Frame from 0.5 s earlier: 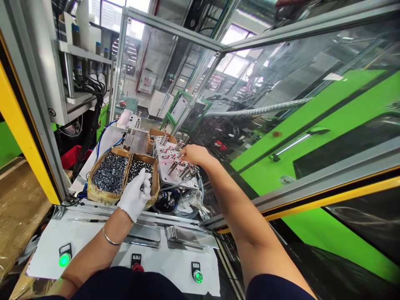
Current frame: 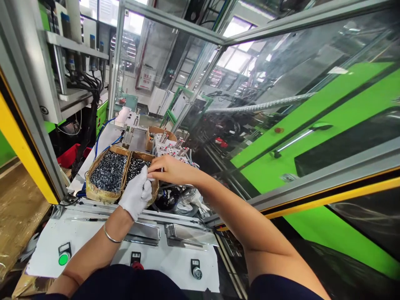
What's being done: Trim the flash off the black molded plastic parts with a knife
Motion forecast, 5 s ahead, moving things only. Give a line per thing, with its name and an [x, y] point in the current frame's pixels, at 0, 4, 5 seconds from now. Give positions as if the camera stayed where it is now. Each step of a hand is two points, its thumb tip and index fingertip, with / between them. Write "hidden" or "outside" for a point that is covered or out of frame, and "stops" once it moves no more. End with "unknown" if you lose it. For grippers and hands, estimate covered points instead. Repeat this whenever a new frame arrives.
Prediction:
right hand: [147, 177]/[146, 181] outside unknown

